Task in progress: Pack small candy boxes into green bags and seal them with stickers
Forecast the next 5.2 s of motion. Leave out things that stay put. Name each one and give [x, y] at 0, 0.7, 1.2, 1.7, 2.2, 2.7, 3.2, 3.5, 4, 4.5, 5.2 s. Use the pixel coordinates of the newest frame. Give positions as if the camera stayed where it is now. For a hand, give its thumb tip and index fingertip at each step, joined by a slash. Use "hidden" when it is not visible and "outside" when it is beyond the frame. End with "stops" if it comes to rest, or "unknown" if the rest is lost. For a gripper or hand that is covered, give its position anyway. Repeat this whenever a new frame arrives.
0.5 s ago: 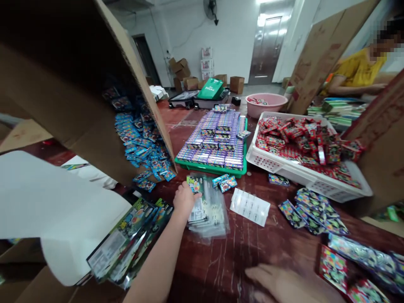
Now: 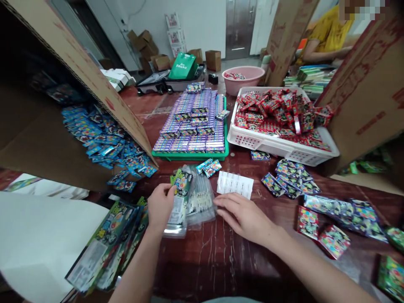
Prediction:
green printed candy bag: [179, 200] [224, 227] [241, 257] [238, 236] [232, 234] [229, 237] [229, 237] [229, 237] [229, 237] [234, 240] [241, 243]
blue candy box: [213, 168] [213, 168] [213, 168] [213, 168] [213, 168] [213, 168] [215, 167] [269, 240] [266, 245] [278, 244] [276, 257]
purple candy box: [273, 184] [273, 184] [273, 184] [273, 184] [273, 184] [272, 184] [301, 215] [290, 252] [287, 250] [301, 262] [297, 272]
left hand: [174, 186]/[172, 188] [220, 223]/[225, 209] [250, 268]/[249, 240] [244, 228]/[241, 219] [230, 227]/[227, 219] [209, 200]/[213, 183] [224, 180]/[228, 166] [273, 230]/[267, 227] [271, 257]/[281, 220] [236, 243]/[268, 252] [254, 261]/[262, 228]
right hand: [221, 214]/[212, 206] [233, 211]/[230, 199] [264, 245]/[264, 246] [247, 221]/[244, 221] [241, 223]/[237, 215] [284, 196]/[263, 179] [319, 217]/[308, 214] [300, 241]/[297, 235] [287, 262]/[284, 219] [291, 266]/[299, 232] [289, 278]/[290, 236]

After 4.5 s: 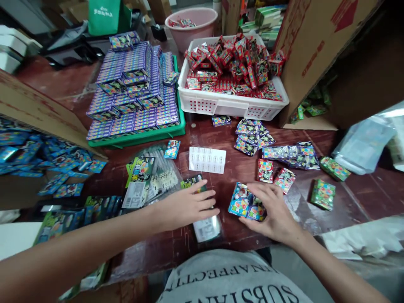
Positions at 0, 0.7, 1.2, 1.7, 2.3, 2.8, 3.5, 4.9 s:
green printed candy bag: [201, 210] [211, 209] [202, 208] [208, 212] [210, 211] [213, 206] [214, 207] [222, 198]
blue candy box: [240, 199] [243, 209] [240, 208] [236, 211] hidden hidden hidden hidden
purple candy box: [256, 208] [260, 214] [257, 211] [248, 212] [245, 208] [251, 195] [253, 204] hidden
red candy box: [285, 180] [285, 180] [285, 180] [285, 180] [285, 180] [285, 180] [285, 180] [291, 194]
green candy box: [323, 194] [323, 194] [323, 194] [323, 194] [323, 194] [323, 194] [323, 194] [312, 193]
left hand: [197, 214]/[224, 212] [218, 222]/[223, 192] [229, 193]/[229, 193] [215, 229]/[218, 195] [215, 228]/[223, 194] [219, 219]/[222, 187] [217, 220]/[223, 189] [290, 200]/[292, 179]
right hand: [246, 215]/[249, 187] [248, 224]/[245, 191] [247, 223]/[240, 198] [241, 227]/[232, 197] [250, 224]/[236, 198] [250, 214]/[249, 189] [246, 225]/[242, 199] [313, 211]/[311, 179]

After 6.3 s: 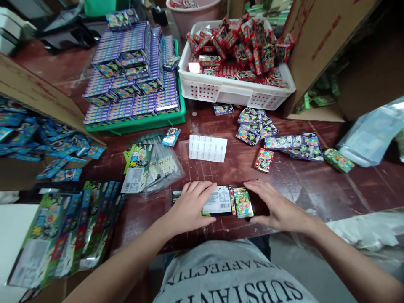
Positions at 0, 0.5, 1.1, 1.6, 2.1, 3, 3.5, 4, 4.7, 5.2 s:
green printed candy bag: [207, 201] [205, 194] [208, 203] [203, 203] [201, 199] [205, 193] [204, 192] [205, 197] [181, 161] [198, 209]
green candy box: [243, 202] [229, 186] hidden hidden hidden hidden hidden hidden hidden hidden
left hand: [212, 219]/[218, 187] [215, 209]/[213, 177] [206, 184]/[201, 170] [199, 174]/[201, 174] [201, 178]/[201, 175] [208, 172]/[205, 171] [206, 171]/[204, 170] [207, 174]/[206, 173] [164, 178]/[149, 163] [197, 192]/[189, 176]
right hand: [250, 220]/[242, 184] [235, 207]/[229, 175] [225, 178]/[224, 169] [217, 175]/[215, 175] [218, 174]/[217, 176] [202, 135]/[202, 135] [210, 152]/[208, 148] [214, 171]/[206, 146] [227, 167]/[247, 143] [220, 148]/[221, 122]

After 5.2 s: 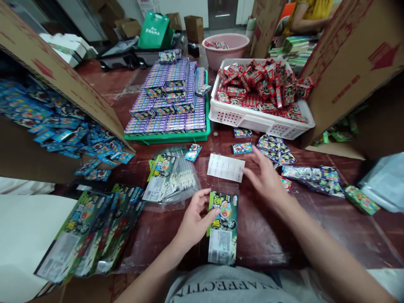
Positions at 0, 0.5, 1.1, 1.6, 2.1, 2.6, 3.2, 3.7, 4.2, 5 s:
green printed candy bag: [223, 227] [223, 224] [218, 222] [221, 226] [221, 225] [220, 228] [218, 228] [214, 235] [212, 243] [214, 246]
blue candy box: [242, 148] [232, 151] [231, 149] [228, 193] [228, 173] [221, 188] [215, 197] hidden hidden hidden
left hand: [220, 209]/[211, 192] [219, 207]/[213, 191] [219, 205]/[208, 179] [226, 200]/[229, 180] [213, 197]/[215, 191] [215, 203]/[209, 184] [209, 202]/[206, 198] [201, 206]/[200, 204] [207, 207]/[208, 206] [212, 214]/[213, 210]
right hand: [243, 170]/[248, 147] [242, 148]/[237, 126] [228, 156]/[235, 124] [237, 184]/[232, 158] [241, 180]/[251, 157] [240, 189]/[229, 162] [232, 203]/[238, 178] [225, 208]/[231, 182] [223, 206]/[229, 173] [223, 218]/[222, 215]

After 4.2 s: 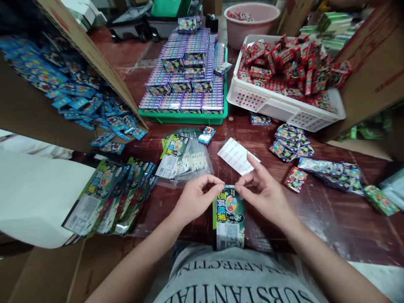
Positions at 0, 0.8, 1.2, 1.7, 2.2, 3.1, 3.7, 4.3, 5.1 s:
green printed candy bag: [229, 218] [231, 220] [228, 221] [89, 192] [111, 190] [106, 179] stops
green printed candy bag: [172, 156] [172, 156] [172, 156] [172, 156] [182, 158] [194, 200] [210, 203] [222, 199] [228, 194]
purple candy box: [282, 151] [282, 151] [282, 151] [282, 151] [282, 151] [282, 151] [282, 151] [282, 151] [280, 182]
left hand: [223, 186]/[223, 186] [227, 193]/[228, 190] [226, 192]/[227, 189] [114, 200]/[86, 172] [126, 194]/[109, 165] [202, 185]/[202, 180] [221, 208]/[227, 188] [222, 195]/[220, 193] [205, 142]/[213, 125]
right hand: [239, 187]/[248, 155] [240, 197]/[238, 195] [238, 194]/[233, 190] [137, 177]/[136, 161] [186, 185]/[184, 183] [202, 224]/[195, 189] [226, 194]/[229, 195] [229, 188]/[227, 194] [296, 190]/[284, 185]

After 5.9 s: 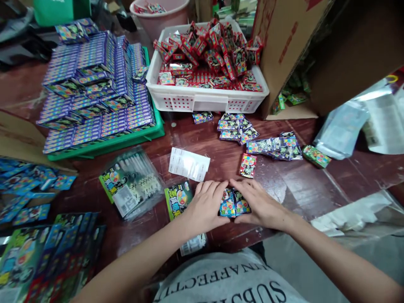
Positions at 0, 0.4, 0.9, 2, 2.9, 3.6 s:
green printed candy bag: [184, 215] [187, 220] [208, 214] [219, 209] [242, 207] [242, 207]
blue candy box: [227, 205] [233, 205] [245, 214] hidden hidden hidden
purple candy box: [242, 203] [250, 208] [261, 221] [241, 205] hidden hidden
red candy box: [247, 165] [247, 165] [247, 165] [247, 165] [247, 170] [255, 181]
green candy box: [316, 156] [316, 156] [316, 156] [316, 156] [311, 158] [295, 181]
left hand: [229, 220]/[229, 184] [186, 223]/[210, 218] [205, 227]/[214, 196] [213, 224]/[219, 192] [248, 171]/[251, 166] [261, 188]/[264, 160]
right hand: [238, 219]/[231, 181] [242, 222]/[239, 188] [249, 230]/[248, 200] [248, 224]/[241, 198] [310, 164]/[312, 154] [297, 193]/[295, 158]

